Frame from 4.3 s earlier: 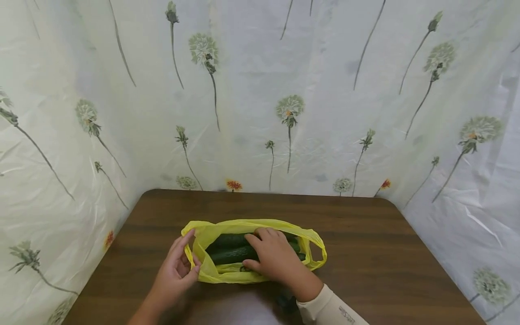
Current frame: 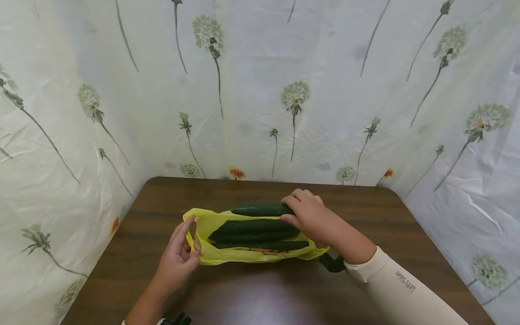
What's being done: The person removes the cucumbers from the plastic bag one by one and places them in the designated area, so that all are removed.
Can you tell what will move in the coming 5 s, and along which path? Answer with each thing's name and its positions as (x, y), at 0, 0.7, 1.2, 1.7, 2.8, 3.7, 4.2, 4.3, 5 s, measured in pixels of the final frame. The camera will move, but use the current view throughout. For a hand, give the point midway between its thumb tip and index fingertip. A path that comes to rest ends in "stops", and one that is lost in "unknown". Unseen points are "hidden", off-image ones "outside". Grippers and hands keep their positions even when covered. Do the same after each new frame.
long green cucumber: (286, 209) (323, 209) (344, 212) (354, 223) (357, 237) stops
right hand: (291, 210) (324, 209) (345, 211) (356, 222) (357, 235) (348, 221) (312, 212) (305, 215) (272, 236)

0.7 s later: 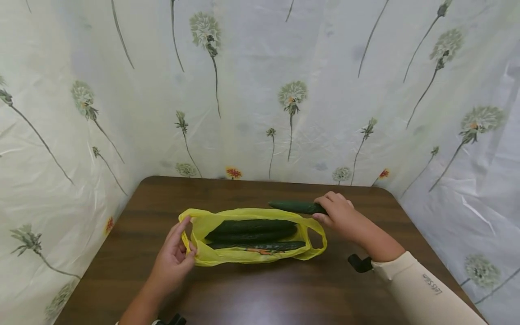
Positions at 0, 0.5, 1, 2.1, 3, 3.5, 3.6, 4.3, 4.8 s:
long green cucumber: (320, 209) (340, 212) (350, 223) (354, 237) stops
right hand: (321, 209) (342, 211) (352, 222) (353, 234) (344, 221) (309, 212) (302, 215) (269, 236) (268, 248)

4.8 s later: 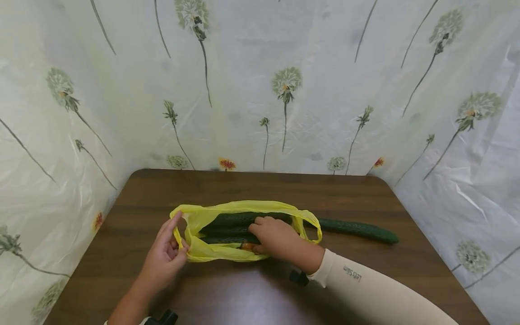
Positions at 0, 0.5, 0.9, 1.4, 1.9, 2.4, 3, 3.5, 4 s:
right hand: (263, 240) (262, 244) (261, 246) (260, 246) (256, 247) (255, 245) (256, 240) (257, 235) (256, 231)

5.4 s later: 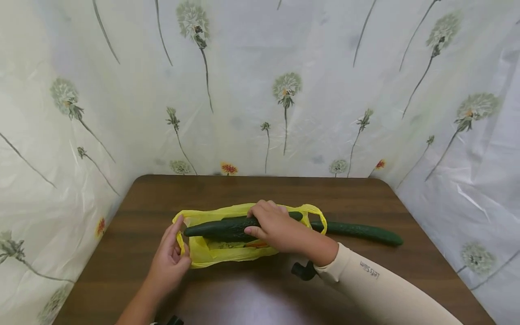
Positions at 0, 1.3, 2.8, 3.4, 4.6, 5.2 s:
long green cucumber: (246, 225) (336, 204) (374, 246) (372, 241) stops
right hand: (258, 222) (337, 203) (369, 241) (369, 238) (357, 224) (295, 225)

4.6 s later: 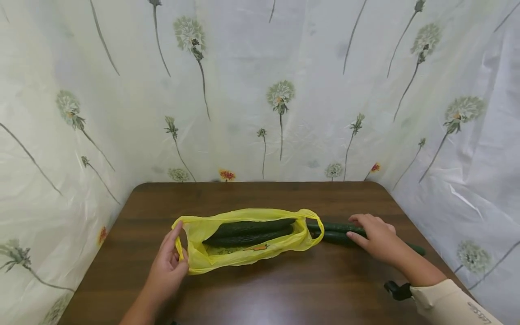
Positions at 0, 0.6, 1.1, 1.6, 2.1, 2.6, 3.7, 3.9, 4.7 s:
right hand: (353, 225) (292, 227) (264, 227) (256, 223) (253, 221) (253, 225) (250, 231) (249, 232) (253, 229)

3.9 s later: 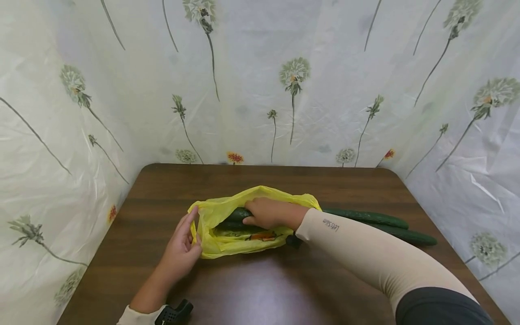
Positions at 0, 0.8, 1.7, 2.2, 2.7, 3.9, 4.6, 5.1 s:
thick dark green cucumber: (262, 214) (264, 216) (270, 215) (274, 205) (291, 195) (392, 238) (392, 256) (400, 264)
right hand: (258, 218) (261, 215) (277, 210) (278, 202) (294, 193) (390, 233) (385, 250) (364, 223)

